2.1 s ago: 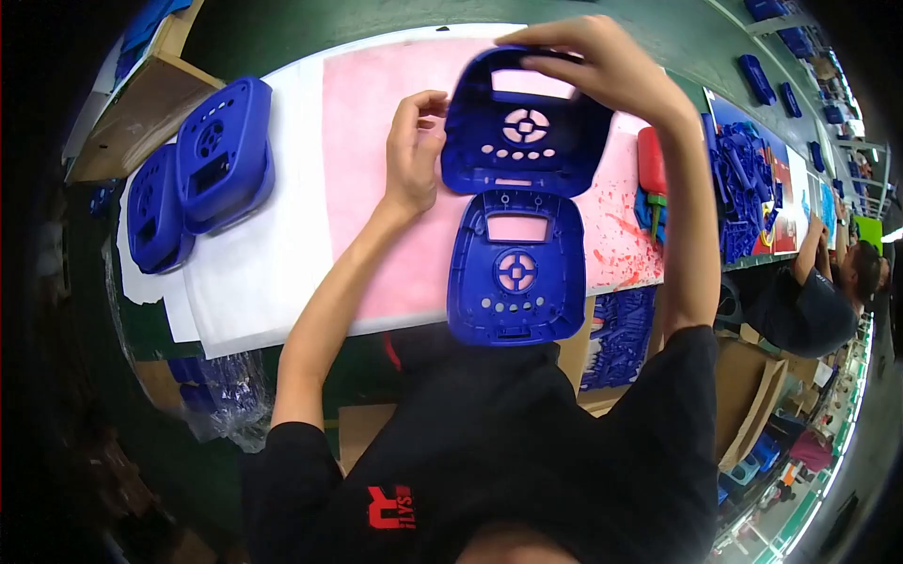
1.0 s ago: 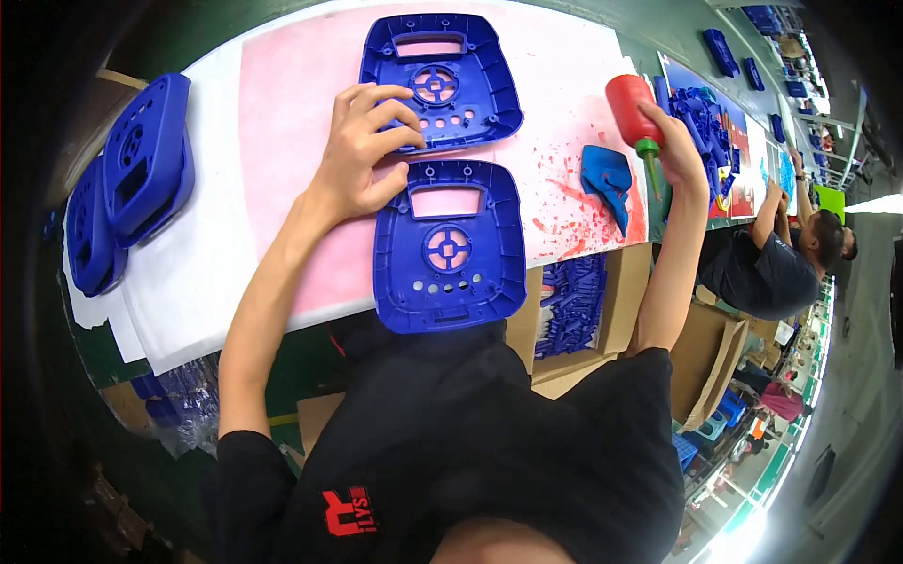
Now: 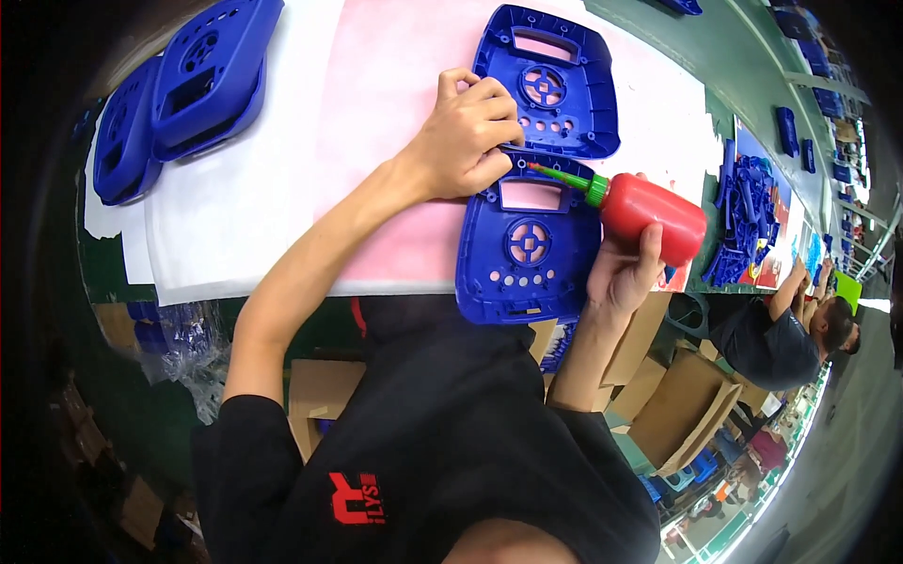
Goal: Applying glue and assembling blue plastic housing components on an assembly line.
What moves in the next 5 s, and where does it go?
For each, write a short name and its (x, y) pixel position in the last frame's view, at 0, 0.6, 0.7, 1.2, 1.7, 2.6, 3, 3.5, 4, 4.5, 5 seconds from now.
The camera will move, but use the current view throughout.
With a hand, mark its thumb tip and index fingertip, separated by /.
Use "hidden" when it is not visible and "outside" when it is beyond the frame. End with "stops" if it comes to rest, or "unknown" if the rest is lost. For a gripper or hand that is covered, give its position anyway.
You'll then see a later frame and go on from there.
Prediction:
red glue bottle with green nozzle: (649, 219) (637, 216) (640, 216) (643, 215) (646, 224) (644, 222) (642, 222) (642, 222) (664, 244) stops
right hand: (657, 225)/(668, 195) (646, 222)/(654, 194) (652, 221)/(656, 194) (660, 221)/(658, 193) (659, 237)/(662, 197) (658, 234)/(662, 197) (658, 236)/(660, 195) (653, 233)/(662, 197) (672, 250)/(689, 233) (663, 245)/(679, 225) (660, 243)/(687, 232)

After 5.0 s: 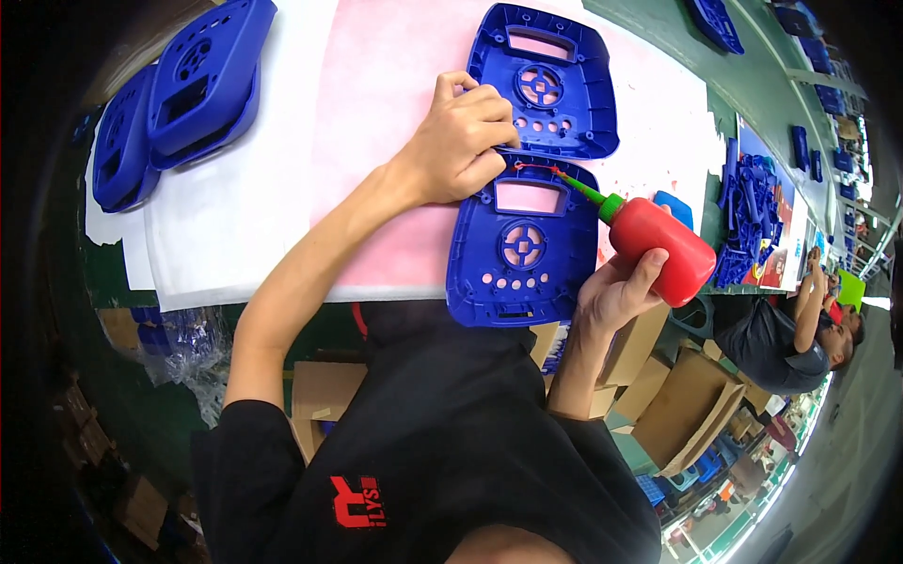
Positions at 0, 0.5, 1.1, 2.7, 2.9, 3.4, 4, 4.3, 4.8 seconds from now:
red glue bottle with green nozzle: (659, 250) (658, 248) (700, 265) (668, 188) stops
small blue handle cover: hidden hidden hidden (722, 155) (722, 140) (550, 111) (546, 159) (533, 168) (537, 167)
right hand: (660, 245)/(688, 234) (662, 244)/(680, 228) (725, 285)/(713, 243) (719, 177)/(723, 173) (723, 166)/(722, 160) (545, 142)/(553, 124) (584, 180)/(595, 154) (560, 189)/(571, 170) (564, 187)/(572, 171)

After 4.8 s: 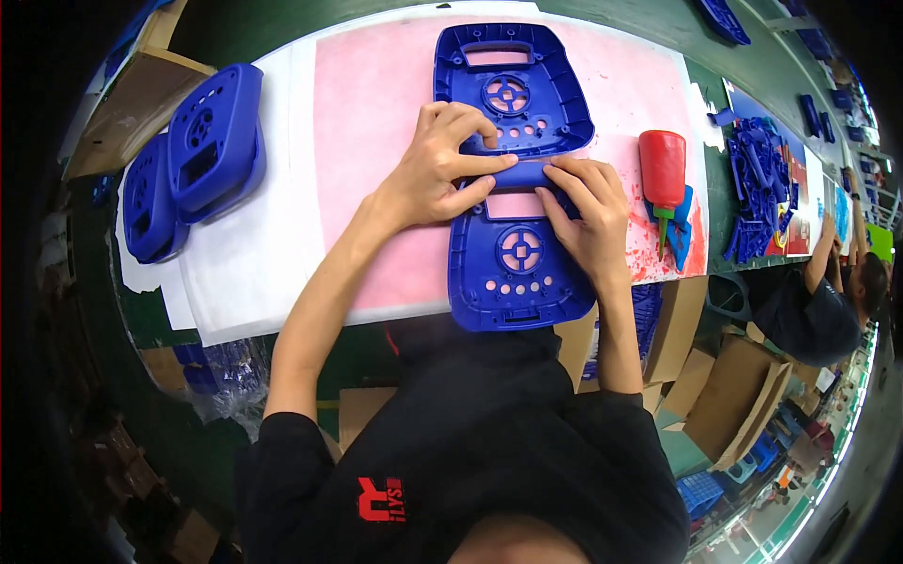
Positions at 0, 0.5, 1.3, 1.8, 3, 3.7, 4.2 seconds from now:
blue plastic housing shell: (509, 92) (509, 92) (509, 92) (511, 93) (519, 166) (517, 221) (518, 229)
blue plastic housing shell: (521, 250) (519, 251) (522, 255) (524, 253) outside stops
red glue bottle with green nozzle: (662, 171) (662, 171) (662, 171) (662, 171) (662, 169) (669, 170) (624, 163)
left hand: (486, 182)/(512, 161) (485, 183)/(511, 165) (469, 175)/(486, 138) (455, 134)/(453, 89) (449, 141)/(462, 90) (464, 162)/(471, 137) (458, 163)/(472, 153)
right hand: (551, 189)/(554, 172) (547, 194)/(547, 178) (540, 286)/(624, 210) (576, 252)/(597, 248) (650, 171)/(670, 171) (674, 176)/(680, 145) (632, 157)/(634, 142)

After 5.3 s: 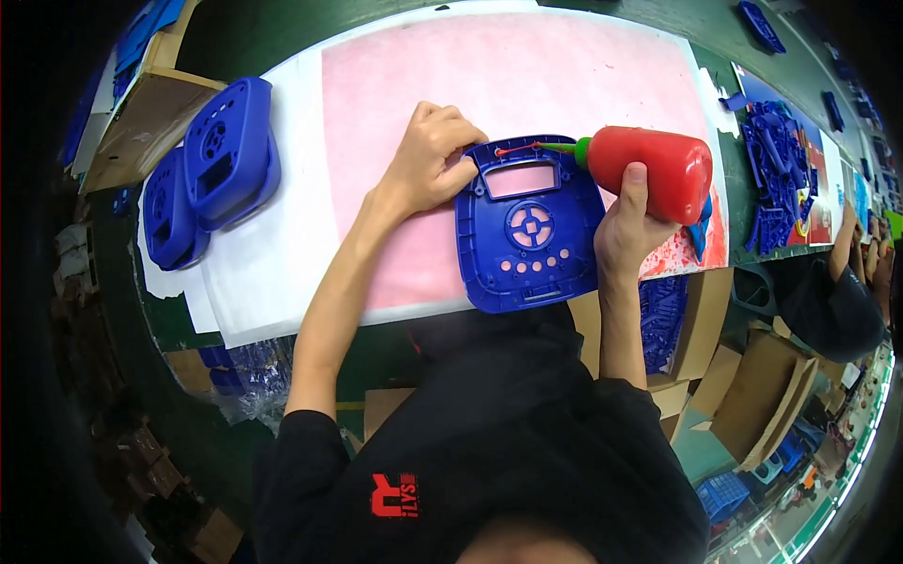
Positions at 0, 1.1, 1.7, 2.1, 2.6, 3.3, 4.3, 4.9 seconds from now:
blue plastic housing shell: (529, 224) (552, 230) (551, 229) (541, 226) (522, 225) (512, 225) (518, 233) (696, 1)
red glue bottle with green nozzle: (646, 171) (688, 144) (676, 145) stops
small blue handle cover: hidden hidden hidden (755, 213) (716, 134) (499, 150) (538, 154) hidden
left hand: (466, 162)/(481, 147) (457, 161)/(471, 143) (455, 161)/(468, 145) (462, 160)/(472, 145) (464, 160)/(478, 143) (475, 152)/(491, 130) (416, 102)/(426, 90) (390, 91)/(401, 85)
right hand: (633, 163)/(660, 147) (695, 131)/(681, 119) (762, 202)/(748, 168) (756, 232)/(751, 211) (715, 156)/(701, 130) (528, 162)/(513, 133) (580, 180)/(573, 129) (394, 100)/(374, 49)

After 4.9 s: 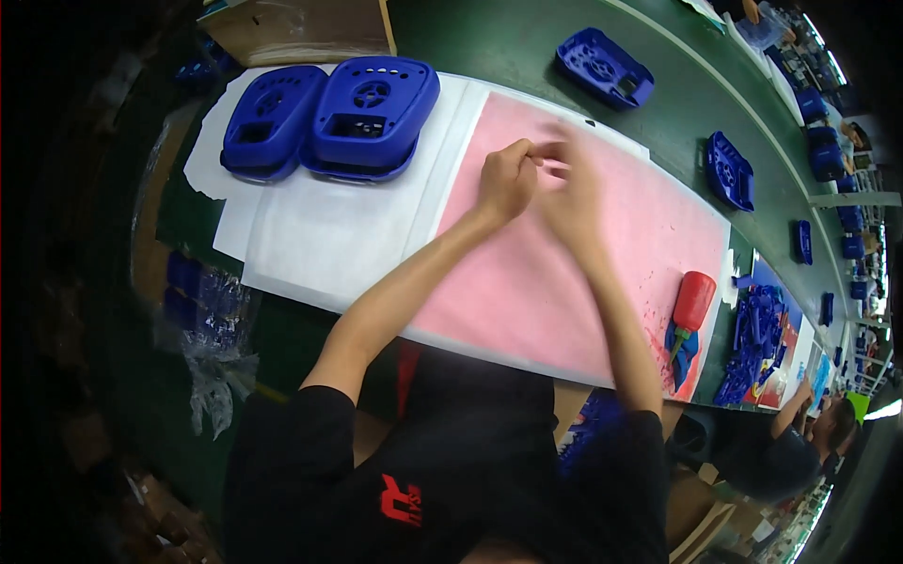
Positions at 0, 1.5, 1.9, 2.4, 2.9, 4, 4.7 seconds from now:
red glue bottle with green nozzle: (693, 303) (693, 303) (693, 303) (696, 301) (774, 288) (696, 161) (697, 163)
blue plastic housing shell: (363, 169) (606, 297) (608, 216) (598, 217) (601, 223) (597, 226) (594, 226)
left hand: (522, 163)/(532, 164) (540, 187)/(543, 184) (543, 189)/(545, 185) (587, 144)/(598, 134) (584, 168)/(609, 152) (582, 166)/(600, 146) (577, 165)/(596, 145)
right hand: (534, 178)/(546, 132) (639, 359)/(647, 319) (646, 183)/(649, 161) (692, 275)/(710, 299) (791, 283)/(775, 269) (685, 153)/(693, 149) (681, 150)/(697, 143)

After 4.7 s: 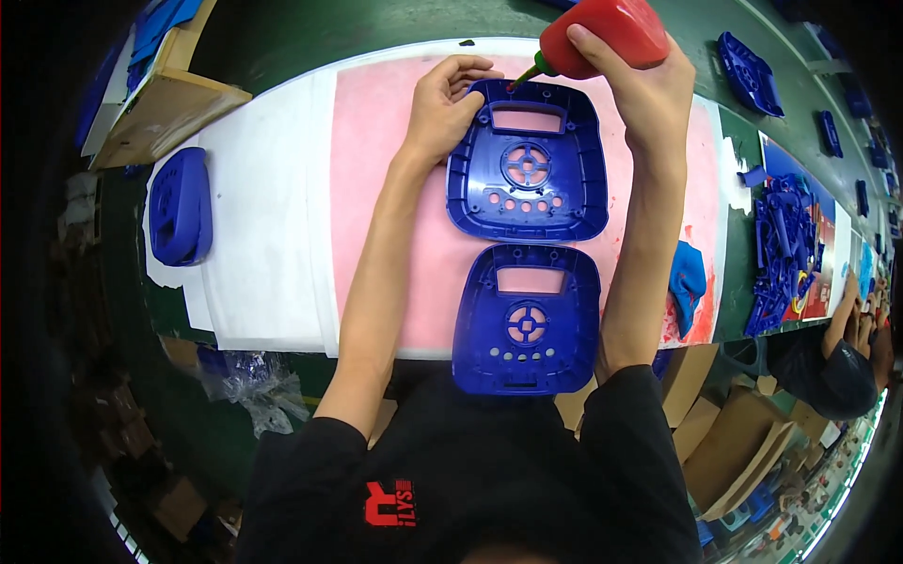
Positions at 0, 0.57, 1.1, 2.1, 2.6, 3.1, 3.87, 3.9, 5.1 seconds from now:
red glue bottle with green nozzle: (601, 35) (600, 37) (630, 45) (675, 69) (805, 135) (745, 323) (627, 315) stops
left hand: (476, 98)/(491, 65) (478, 97)/(491, 65) (481, 94)/(493, 67) (476, 96)/(491, 65) (481, 95)/(495, 67) (487, 90)/(492, 73) (490, 84)/(497, 67) stops
right hand: (583, 27)/(612, 10) (574, 32)/(599, 21) (605, 40)/(637, 27) (686, 55)/(678, 54) (835, 160)/(807, 103) (777, 375)/(790, 283) (633, 332)/(664, 289) stops

